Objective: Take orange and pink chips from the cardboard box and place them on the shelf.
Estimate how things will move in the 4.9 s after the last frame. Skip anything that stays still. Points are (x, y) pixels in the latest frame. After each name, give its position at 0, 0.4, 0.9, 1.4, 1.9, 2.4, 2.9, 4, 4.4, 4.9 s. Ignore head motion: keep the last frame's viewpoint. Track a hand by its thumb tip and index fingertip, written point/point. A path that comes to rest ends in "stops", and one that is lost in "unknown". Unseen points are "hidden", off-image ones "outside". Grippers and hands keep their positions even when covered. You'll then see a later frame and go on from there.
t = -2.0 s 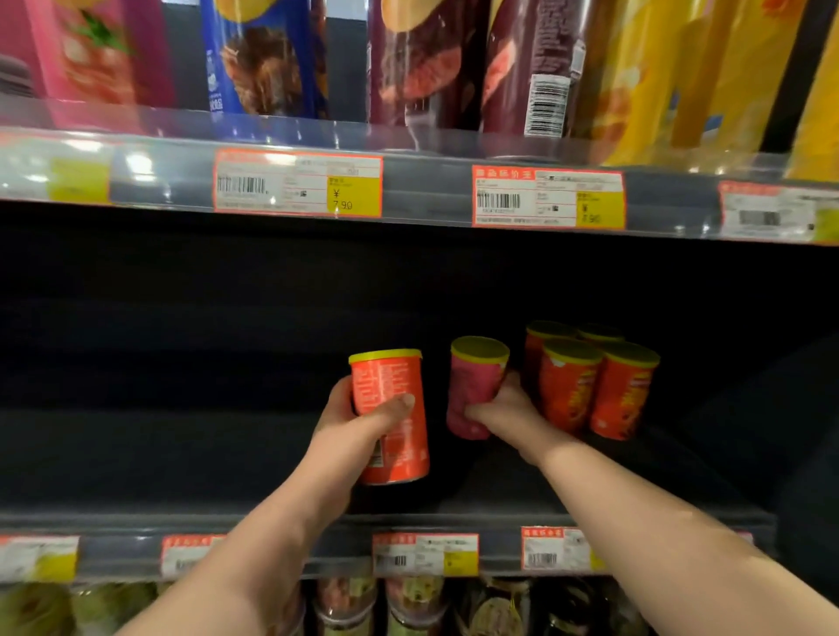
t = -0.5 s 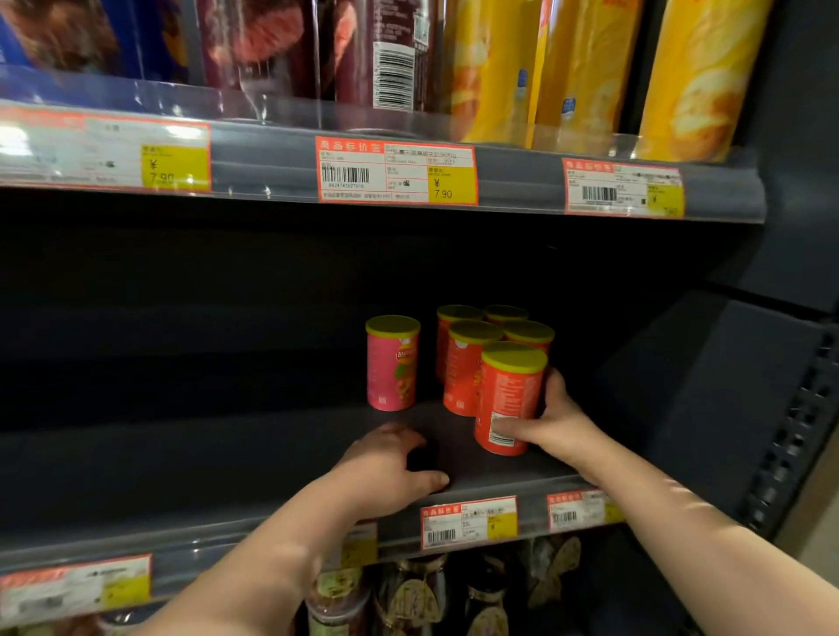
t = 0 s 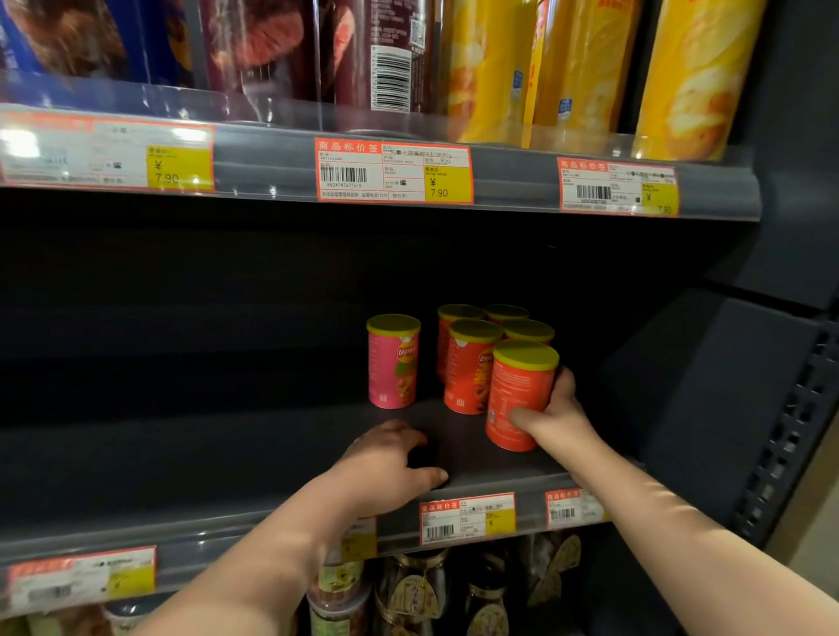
pink chip can: (392, 361) (392, 361) (392, 361) (392, 361) (392, 361) (392, 361) (392, 361) (397, 350) (413, 346) (412, 344)
left hand: (446, 467)/(430, 428) (446, 466)/(431, 429) (445, 467)/(430, 429) (446, 466)/(431, 429) (444, 466)/(430, 432) (445, 466)/(431, 431) (444, 470)/(429, 434) (441, 461)/(427, 428) (441, 460)/(426, 426) (416, 458)/(400, 430)
right hand: (501, 410)/(546, 364) (501, 407)/(553, 362) (516, 402)/(563, 357) (514, 368)/(544, 328) (499, 374)/(510, 328) (511, 376)/(519, 334) (436, 347)/(434, 313) (398, 342)/(387, 307) (411, 340)/(405, 302) (382, 382)/(368, 337)

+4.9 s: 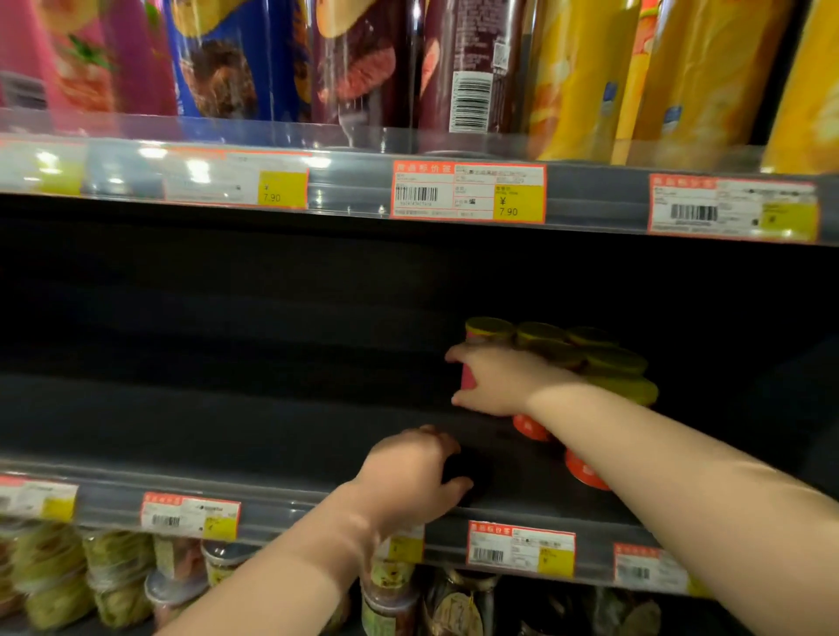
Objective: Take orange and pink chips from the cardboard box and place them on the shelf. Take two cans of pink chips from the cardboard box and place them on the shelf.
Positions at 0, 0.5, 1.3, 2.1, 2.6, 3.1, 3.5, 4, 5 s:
left hand: (473, 473)/(461, 442) (188, 623)/(184, 579) unknown
right hand: (447, 391)/(440, 346) (185, 601)/(200, 548) unknown

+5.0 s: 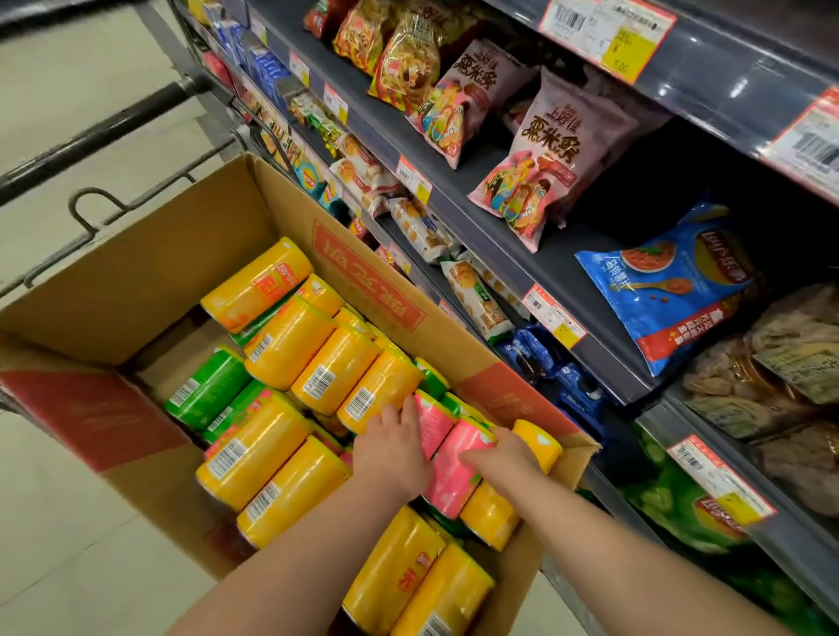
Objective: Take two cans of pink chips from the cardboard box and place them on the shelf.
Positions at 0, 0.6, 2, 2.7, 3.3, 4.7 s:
pink chip can: (458, 468) (446, 482) (543, 630) hidden hidden hidden
pink chip can: (425, 430) (424, 434) (457, 570) outside hidden hidden
left hand: (429, 452)/(407, 389) (432, 449)/(424, 400) (492, 567)/(476, 532) outside unknown
right hand: (466, 452)/(495, 422) (447, 460)/(477, 450) (538, 608)/(613, 566) unknown

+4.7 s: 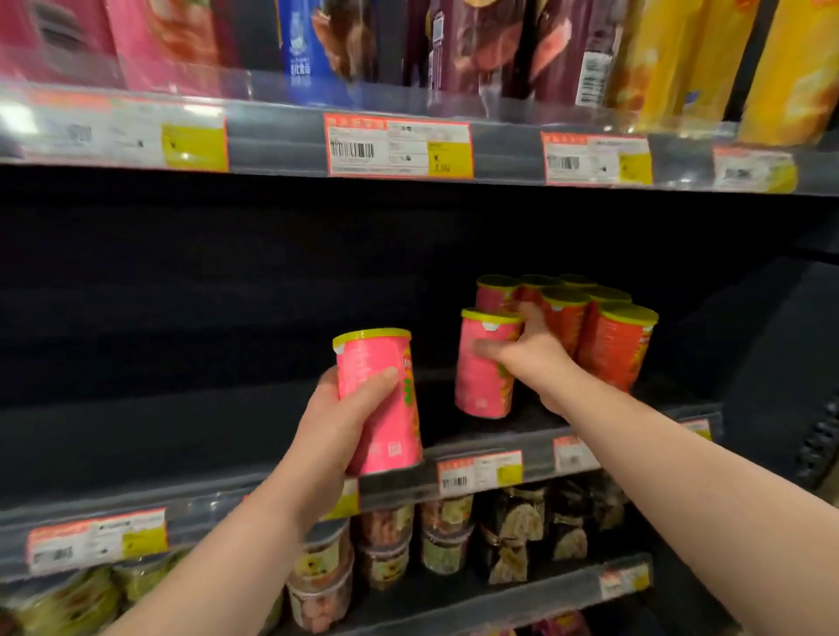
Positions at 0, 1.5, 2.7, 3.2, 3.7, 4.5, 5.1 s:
pink chip can: (486, 363) (446, 314) stops
pink chip can: (378, 400) (443, 353) (518, 327) (513, 327) (523, 328) (542, 330) (545, 345)
left hand: (400, 370)/(382, 362) (431, 348)/(398, 334) (488, 408)/(458, 373) (488, 409)/(459, 374) (487, 407)/(459, 373) (478, 405)/(453, 377) (329, 510)/(285, 476)
right hand: (471, 346)/(501, 307) (443, 312)/(439, 283) (504, 323)/(482, 278) (491, 321)/(483, 278) (499, 321)/(493, 285) (499, 324)/(482, 279) (317, 503)/(301, 473)

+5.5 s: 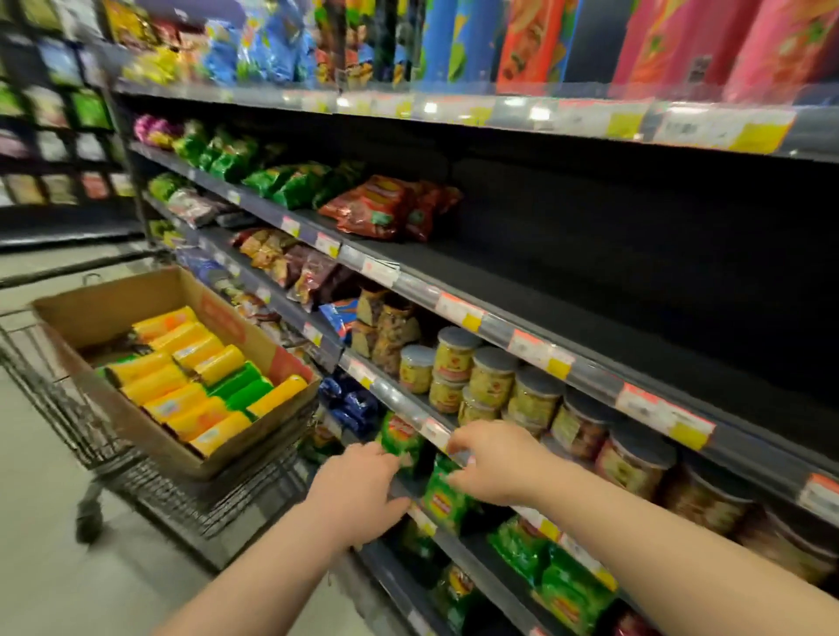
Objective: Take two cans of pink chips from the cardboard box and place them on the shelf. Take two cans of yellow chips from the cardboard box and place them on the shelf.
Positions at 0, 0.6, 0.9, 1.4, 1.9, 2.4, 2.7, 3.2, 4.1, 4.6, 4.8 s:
yellow chip can: (139, 368) (139, 368) (139, 368) (139, 368) (139, 368) (139, 368) (145, 370) (141, 375) (196, 356) (243, 399) (256, 423)
yellow chip can: (155, 384) (155, 384) (155, 384) (155, 384) (155, 384) (155, 384) (153, 383) (157, 393) (214, 374) (258, 430) (277, 468)
left hand: (413, 496)/(398, 465) (161, 589)/(156, 557) (109, 551)/(97, 530) (116, 454)/(108, 448) (140, 404)/(138, 402) (142, 368)/(154, 356) (142, 372)/(160, 355) (151, 371)/(155, 364) (206, 349)/(215, 354) (248, 396)/(270, 397) (257, 425)/(286, 426)
right hand: (442, 470)/(441, 445) (210, 534)/(218, 509) (160, 499)/(166, 483) (171, 418)/(178, 412) (185, 394)/(193, 392) (156, 383)/(170, 387) (151, 389)/(160, 386) (142, 380)/(186, 396) (198, 360)/(237, 375) (245, 416)/(284, 427) (263, 450)/(305, 463)

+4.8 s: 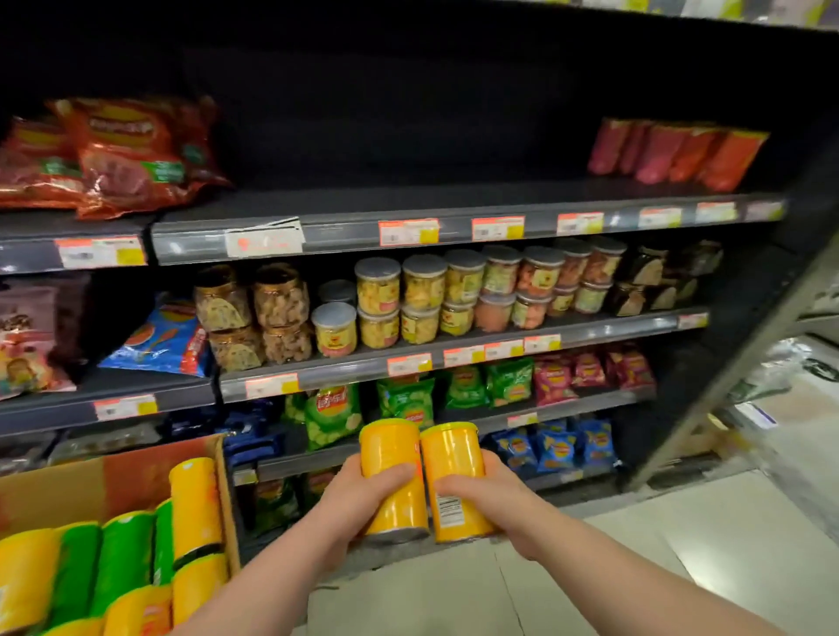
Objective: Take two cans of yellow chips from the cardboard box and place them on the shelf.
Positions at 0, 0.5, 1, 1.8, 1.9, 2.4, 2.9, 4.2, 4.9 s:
yellow chip can: (393, 480) (532, 441) (584, 309) (555, 171) (555, 166) (555, 154) (558, 155) (548, 147) (549, 149)
yellow chip can: (456, 480) (590, 453) (643, 319) (598, 176) (596, 171) (591, 155) (575, 154) stops
left hand: (425, 467)/(394, 456) (568, 423)/(526, 414) (613, 292)/(581, 293) (574, 152)/(548, 164) (570, 147)/(544, 157) (571, 143)/(537, 136) (570, 149)/(543, 134) (565, 158)/(527, 138) (556, 160)/(531, 141)
right hand: (430, 485)/(451, 456) (570, 449)/(583, 430) (623, 306)/(626, 303) (584, 163)/(582, 172) (580, 162)/(581, 167) (582, 159)/(591, 142) (563, 156)/(589, 134) (565, 168)/(575, 156) (568, 166)/(573, 167)

